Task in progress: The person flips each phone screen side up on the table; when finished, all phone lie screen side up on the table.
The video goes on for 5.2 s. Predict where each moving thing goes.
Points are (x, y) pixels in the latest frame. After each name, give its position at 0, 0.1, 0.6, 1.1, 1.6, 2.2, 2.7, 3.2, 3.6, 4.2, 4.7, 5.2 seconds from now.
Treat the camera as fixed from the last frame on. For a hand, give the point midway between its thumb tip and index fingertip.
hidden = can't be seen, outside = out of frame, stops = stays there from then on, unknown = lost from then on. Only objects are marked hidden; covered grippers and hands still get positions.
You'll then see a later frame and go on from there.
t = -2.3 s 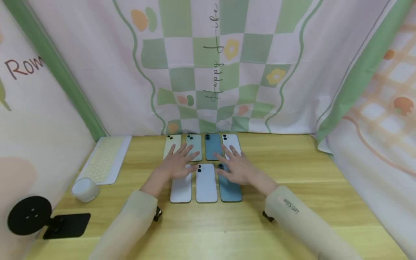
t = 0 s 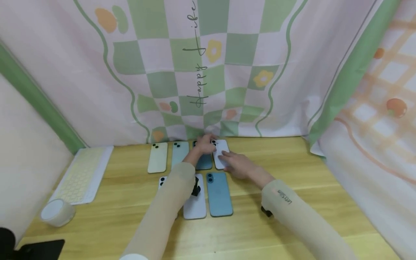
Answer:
left hand: (224, 144) (225, 143) (222, 141) (222, 141) (220, 142) (226, 136) (230, 135) (232, 138) (232, 147) (233, 153) (233, 153) (224, 145)
right hand: (230, 162) (230, 162) (231, 160) (231, 160) (237, 148) (239, 146) (236, 146) (239, 151) (243, 152) (242, 151) (243, 151) (232, 148)

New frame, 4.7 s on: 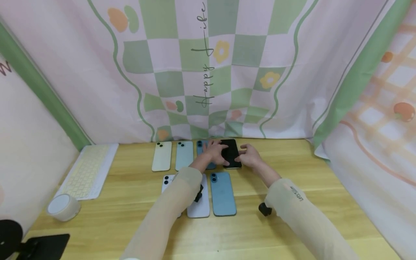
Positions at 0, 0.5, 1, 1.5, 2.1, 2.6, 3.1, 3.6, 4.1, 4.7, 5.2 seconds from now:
left hand: (237, 154) (228, 146) (213, 146) (210, 146) (211, 143) (209, 142) (209, 143) (206, 144) (211, 138) (216, 137) (218, 136)
right hand: (247, 151) (236, 148) (216, 158) (213, 162) (213, 162) (214, 162) (213, 162) (217, 151) (219, 147) (219, 150) (222, 151)

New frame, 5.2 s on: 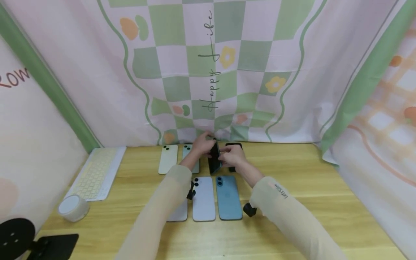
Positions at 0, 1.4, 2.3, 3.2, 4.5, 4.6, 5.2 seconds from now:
left hand: (223, 139) (220, 157) (199, 150) (193, 148) stops
right hand: (228, 154) (225, 158) (201, 165) (196, 167) (197, 164) stops

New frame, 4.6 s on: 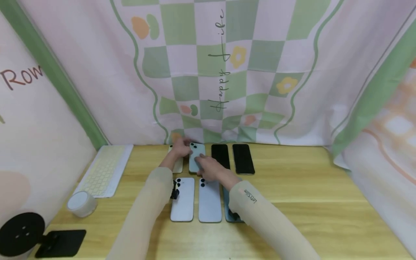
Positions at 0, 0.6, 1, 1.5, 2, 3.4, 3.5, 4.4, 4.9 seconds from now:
left hand: (201, 146) (201, 147) (199, 146) (204, 143) (209, 143) (208, 154) stops
right hand: (204, 164) (204, 164) (209, 155) (212, 154) (210, 155) (215, 157) (215, 157) (209, 158) (207, 156)

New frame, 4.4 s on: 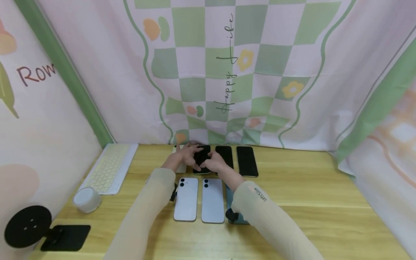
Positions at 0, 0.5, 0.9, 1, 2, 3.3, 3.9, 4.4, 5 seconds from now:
left hand: (211, 157) (211, 157) (196, 149) (191, 148) (187, 150) (180, 147) (182, 148) (181, 146) (179, 143)
right hand: (213, 159) (211, 157) (204, 159) (201, 160) (186, 169) (186, 171) (186, 170) (188, 162) (189, 157)

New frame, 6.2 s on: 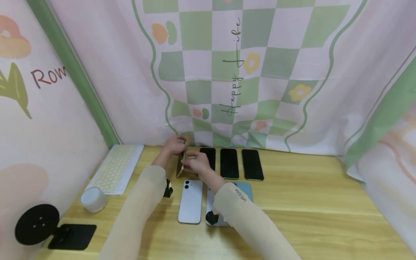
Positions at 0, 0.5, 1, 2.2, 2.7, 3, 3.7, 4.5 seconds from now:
left hand: (195, 144) (196, 145) (191, 157) (189, 159) (189, 151) (217, 161) (245, 195) (245, 193)
right hand: (193, 157) (197, 161) (197, 160) (192, 163) (206, 160) (226, 175) (250, 214) (251, 215)

